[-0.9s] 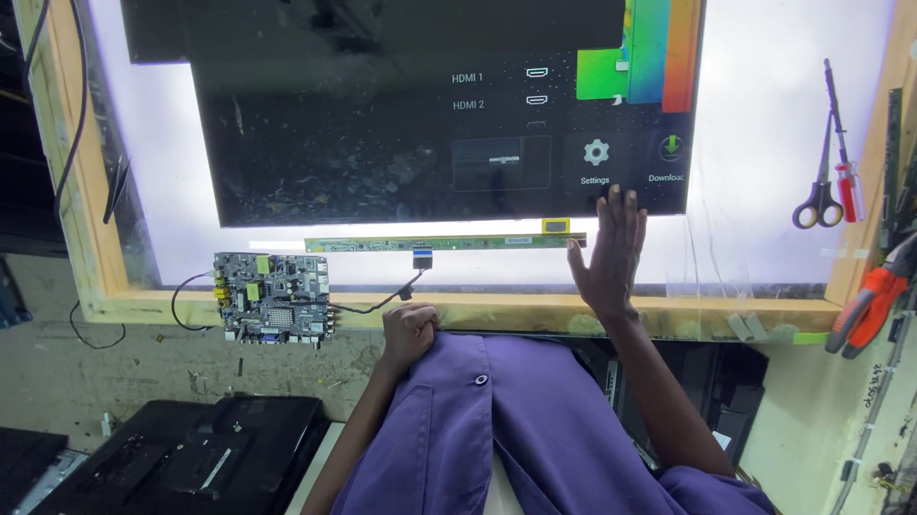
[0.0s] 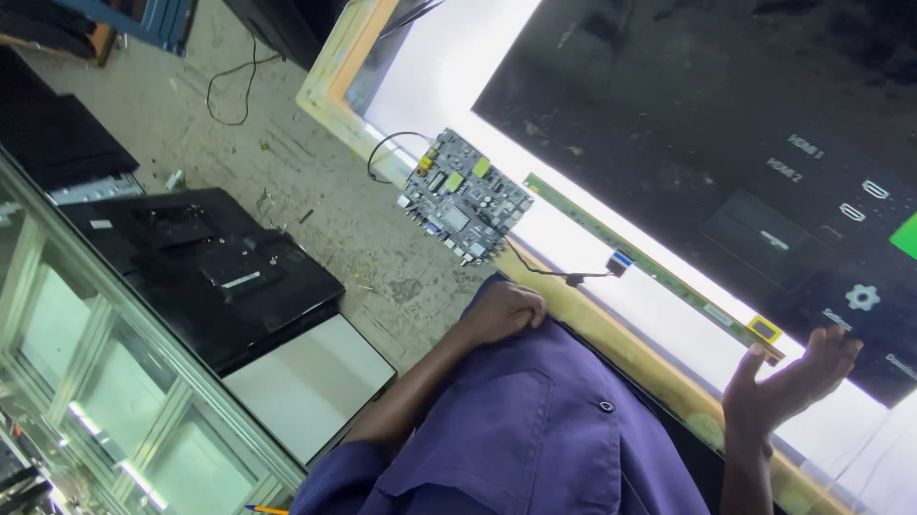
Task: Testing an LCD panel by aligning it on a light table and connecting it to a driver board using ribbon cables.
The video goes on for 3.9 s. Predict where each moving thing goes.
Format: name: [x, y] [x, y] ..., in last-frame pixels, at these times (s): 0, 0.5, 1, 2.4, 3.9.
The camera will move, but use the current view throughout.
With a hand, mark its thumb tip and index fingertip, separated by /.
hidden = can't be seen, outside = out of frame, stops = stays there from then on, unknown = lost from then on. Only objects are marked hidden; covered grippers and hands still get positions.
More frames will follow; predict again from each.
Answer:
black power cable with white connector: [375, 147] [375, 147] [413, 136] [399, 150] [385, 159]
left hand: [524, 319]/[532, 326] [360, 203]/[369, 198] [419, 137]/[416, 136] [432, 134]/[429, 131] [425, 137]/[423, 136]
right hand: [773, 349]/[827, 332] [487, 181]/[491, 160] [476, 170]/[487, 162] [482, 163]/[481, 160] [493, 157]/[483, 178]

